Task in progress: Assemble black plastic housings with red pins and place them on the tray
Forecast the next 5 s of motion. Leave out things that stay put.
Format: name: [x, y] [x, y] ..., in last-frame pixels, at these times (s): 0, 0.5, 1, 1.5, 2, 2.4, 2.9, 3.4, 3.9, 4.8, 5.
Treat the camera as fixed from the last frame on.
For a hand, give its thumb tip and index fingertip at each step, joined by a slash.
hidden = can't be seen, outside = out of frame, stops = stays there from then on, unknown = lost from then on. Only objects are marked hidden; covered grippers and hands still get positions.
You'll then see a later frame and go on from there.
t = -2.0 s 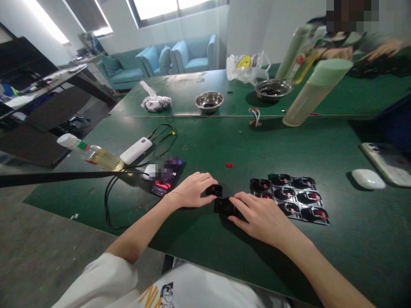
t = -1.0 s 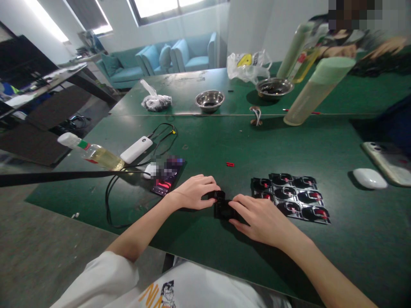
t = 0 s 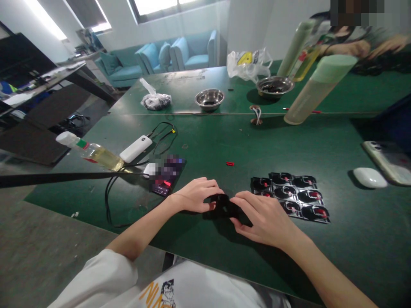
black plastic housing base: [236, 211] [238, 206] [229, 196] [231, 203] stops
left hand: [214, 203]/[222, 195] [215, 207]/[225, 191] [213, 187]/[203, 193] [222, 211]/[221, 194] stops
right hand: [236, 213]/[232, 203] [236, 209]/[235, 198] [235, 207]/[232, 192] [231, 207]/[228, 194] [229, 207]/[229, 190] [229, 206]/[229, 193] stops

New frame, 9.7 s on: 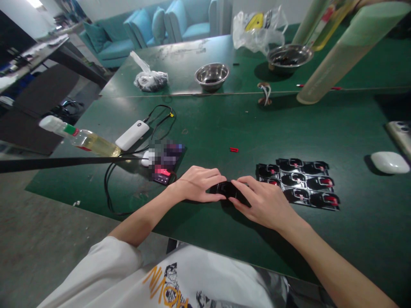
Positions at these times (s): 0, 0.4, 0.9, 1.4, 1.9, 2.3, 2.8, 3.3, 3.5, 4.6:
left hand: [226, 197]/[224, 182] [226, 197]/[224, 182] [226, 197]/[224, 182] [226, 197]/[224, 182] [225, 197]/[224, 182] [226, 195]/[226, 182] [226, 194]/[226, 183] [228, 189]/[228, 181] [230, 190]/[228, 183] [226, 191]/[227, 183]
right hand: [233, 195]/[233, 183] [232, 196]/[233, 184] [233, 195]/[234, 185] [232, 196]/[233, 185] [233, 195]/[234, 184] [234, 194]/[233, 184] [234, 192]/[233, 183] [236, 191]/[231, 181] [241, 193]/[234, 190] [239, 192]/[239, 190]

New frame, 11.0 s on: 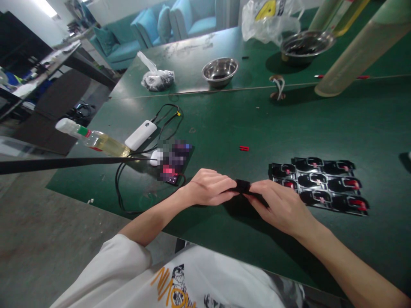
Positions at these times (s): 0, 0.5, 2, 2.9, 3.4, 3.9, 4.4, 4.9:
black plastic housing cover: [239, 187] [233, 188] [235, 194] [239, 194] stops
black plastic housing base: [247, 188] [246, 190] [245, 195] stops
left hand: [238, 193]/[233, 188] [239, 197]/[235, 182] [238, 203]/[239, 187] stops
right hand: [251, 192]/[247, 193] [249, 194]/[248, 197] [250, 185]/[252, 186] [249, 152]/[251, 154] [253, 147]/[250, 149] [259, 150]/[249, 152] [256, 152]/[249, 153] [250, 150]/[249, 152]

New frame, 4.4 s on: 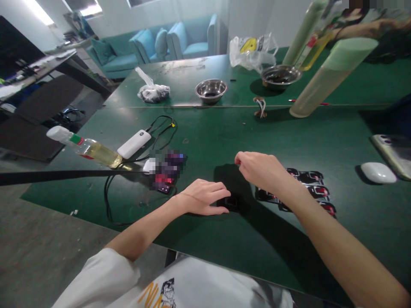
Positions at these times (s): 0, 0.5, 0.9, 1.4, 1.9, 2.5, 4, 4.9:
small red pin: [237, 161] [236, 161] [237, 166] [238, 190] [235, 202] [234, 204] [231, 204] hidden
right hand: [243, 163]/[237, 163] [238, 161]/[237, 162] [241, 166]/[239, 169] [244, 191]/[237, 190] [239, 204]/[237, 205] [237, 207]/[235, 211] [235, 206]/[230, 207] [235, 206]/[231, 208]

